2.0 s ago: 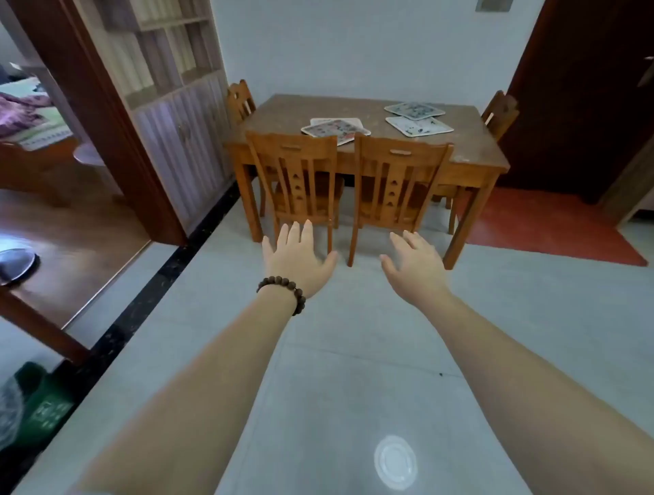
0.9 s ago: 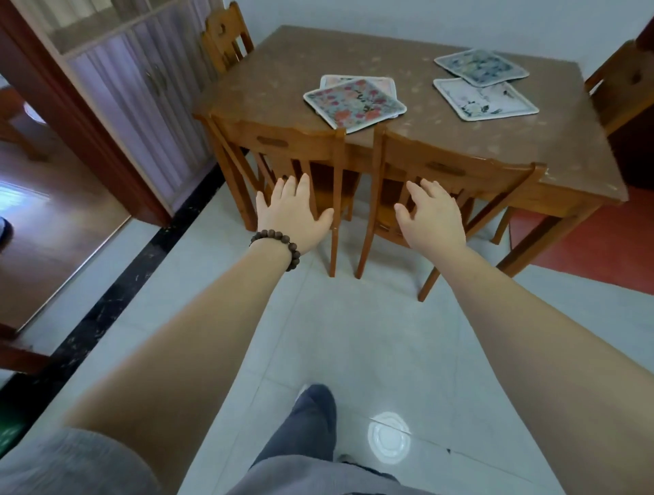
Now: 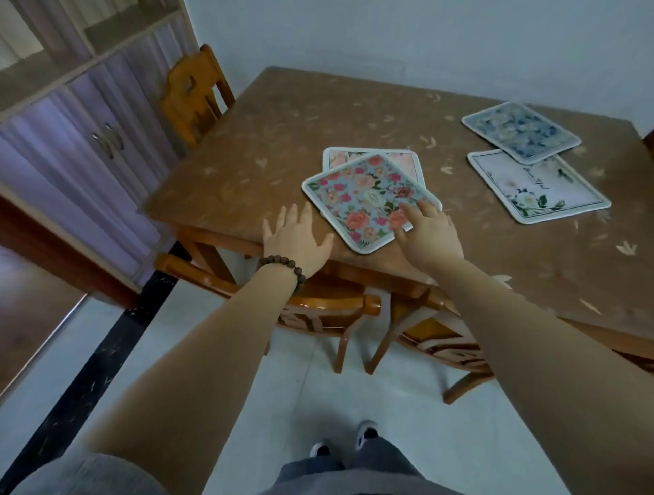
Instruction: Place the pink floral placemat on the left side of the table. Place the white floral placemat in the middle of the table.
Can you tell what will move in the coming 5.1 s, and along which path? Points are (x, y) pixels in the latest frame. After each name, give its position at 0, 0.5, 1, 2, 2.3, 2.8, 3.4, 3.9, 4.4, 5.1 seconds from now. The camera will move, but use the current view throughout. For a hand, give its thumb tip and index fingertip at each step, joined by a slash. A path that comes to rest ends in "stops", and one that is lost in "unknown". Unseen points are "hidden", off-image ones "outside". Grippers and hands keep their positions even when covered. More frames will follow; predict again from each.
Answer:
light blue placemat with pink roses: (370, 199) (370, 199) (370, 199) (375, 178) (374, 181) (372, 186) (374, 186) (390, 185) (442, 204) (439, 211)
left hand: (331, 231)/(305, 200) (349, 189)/(330, 169) (339, 190)/(319, 178) (335, 153)/(338, 144) (338, 172)/(327, 158) (342, 189)/(331, 172) (333, 191)/(335, 171) (350, 182)/(347, 155) (395, 198)/(396, 170) (479, 203)/(467, 184)
right hand: (396, 224)/(404, 202) (404, 185)/(409, 171) (395, 181)/(399, 170) (421, 169)/(416, 162) (409, 179)/(423, 162) (398, 191)/(412, 174) (414, 193)/(429, 196) (442, 191)/(441, 191) (500, 218)/(498, 218) (523, 220)/(541, 207)

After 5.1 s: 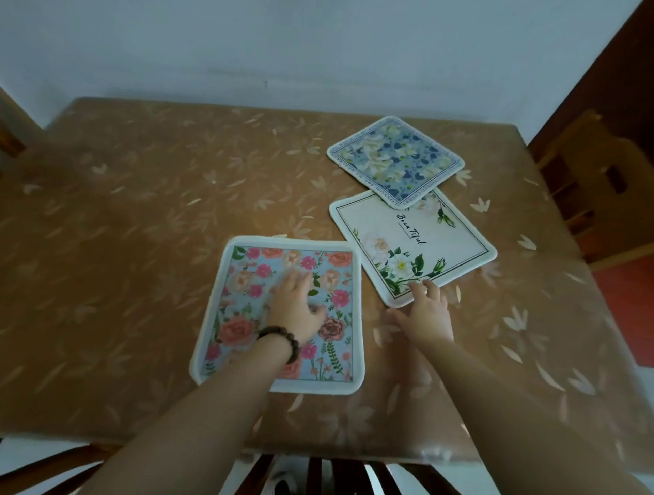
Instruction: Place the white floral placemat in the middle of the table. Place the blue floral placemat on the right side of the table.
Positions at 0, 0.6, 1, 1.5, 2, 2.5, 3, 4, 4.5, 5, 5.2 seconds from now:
white floral placemat printed 'Beautiful': (413, 239) (413, 239) (429, 253) (460, 266) (426, 232) (284, 298) (292, 302) (295, 287) (295, 294) stops
left hand: (325, 301)/(311, 270) (383, 297)/(384, 265) (419, 285)/(422, 286) (441, 320)/(425, 285) (362, 272)/(343, 235) (214, 338)/(195, 308) (233, 350)/(216, 321) (292, 334)/(268, 289) (376, 223)/(360, 189) (386, 218)/(375, 184) (379, 210)/(377, 181)
right hand: (389, 308)/(411, 282) (409, 294)/(412, 294) (470, 307)/(470, 307) (517, 336)/(527, 309) (508, 319)/(510, 285) (343, 342)/(345, 322) (327, 357)/(352, 326) (323, 345)/(357, 296) (380, 224)/(408, 199) (393, 204)/(394, 201) (404, 208)/(403, 204)

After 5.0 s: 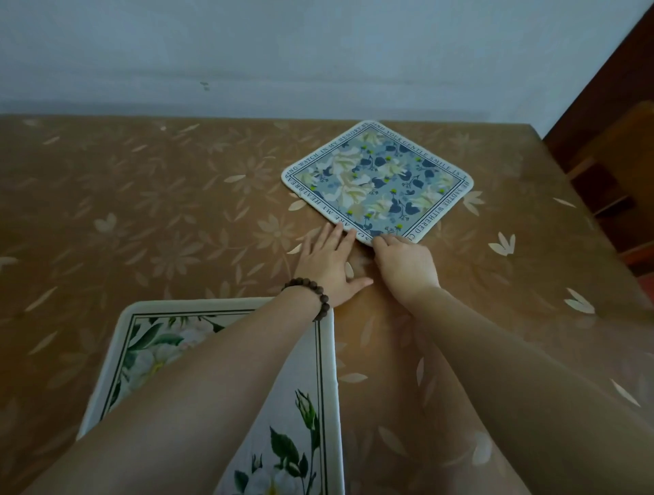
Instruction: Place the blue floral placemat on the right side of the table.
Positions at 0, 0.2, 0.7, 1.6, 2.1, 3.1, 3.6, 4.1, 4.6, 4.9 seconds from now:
blue floral placemat with lettered border: (377, 181) (374, 188) (310, 253) outside outside outside outside outside outside outside
left hand: (371, 275)/(352, 223) (360, 264)/(354, 220) (274, 290)/(291, 276) outside outside/(93, 480) outside outside/(52, 493) outside outside outside
right hand: (380, 252)/(381, 245) (397, 261)/(394, 256) (376, 328)/(351, 299) outside outside/(298, 464) outside/(319, 486) outside/(311, 485) outside/(290, 458) (287, 487)/(287, 491) outside

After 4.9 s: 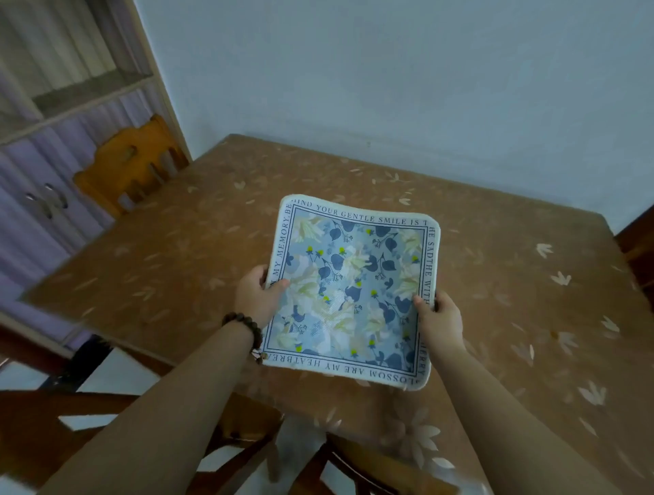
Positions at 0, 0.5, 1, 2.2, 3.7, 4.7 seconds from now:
blue floral placemat with lettered border: (349, 290) (160, 286) outside (106, 144) (207, 191) (215, 187)
left hand: (285, 277)/(282, 271) (58, 293)/(57, 287) outside (86, 116)/(90, 107) (225, 168)/(233, 169) (233, 165)/(246, 166)
right hand: (417, 294)/(414, 292) (247, 261)/(245, 257) (37, 263)/(51, 258) (133, 157)/(148, 158) (187, 212)/(194, 224) (193, 206)/(199, 220)

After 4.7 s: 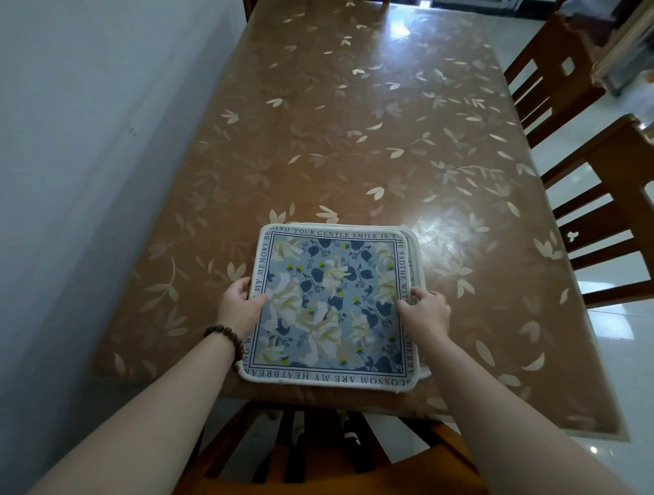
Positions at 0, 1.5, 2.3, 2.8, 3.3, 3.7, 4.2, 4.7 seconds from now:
blue floral placemat with lettered border: (330, 301) (536, 331) outside outside (653, 169) (578, 196) (533, 178) (496, 196)
left hand: (266, 293)/(253, 278) (462, 285)/(458, 252) outside outside/(631, 185) (598, 202)/(597, 185) (559, 245)/(547, 242) (547, 221)/(529, 230) (509, 236)/(493, 245)
right hand: (399, 298)/(409, 287) (649, 378)/outside outside outside outside (586, 140)/(570, 121) (521, 130)/(503, 119) (484, 149)/(466, 142)

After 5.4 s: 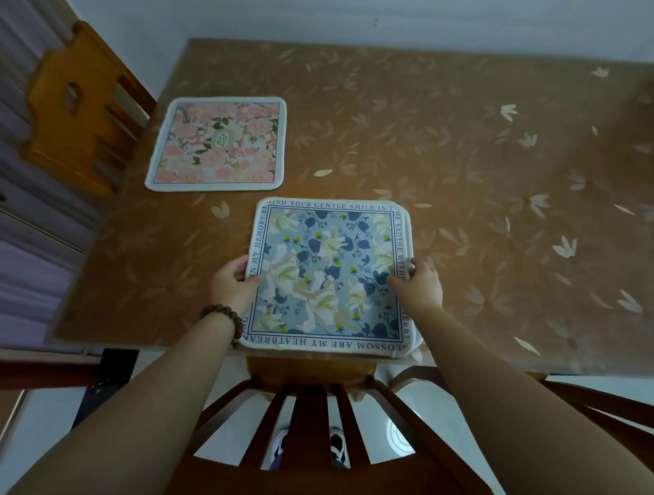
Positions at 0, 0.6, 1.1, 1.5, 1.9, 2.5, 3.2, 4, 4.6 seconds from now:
blue floral placemat with lettered border: (327, 272) (331, 282) (481, 291) (642, 277) outside (599, 289) (604, 291) outside outside
left hand: (261, 272)/(252, 256) (250, 269)/(249, 247) (373, 262)/(373, 237) (531, 253)/(540, 232) (569, 263)/(577, 244) (532, 285)/(533, 269) (528, 279)/(522, 267) outside outside
right hand: (389, 275)/(409, 260) (411, 276)/(415, 260) (609, 315)/(618, 284) outside outside outside outside outside outside

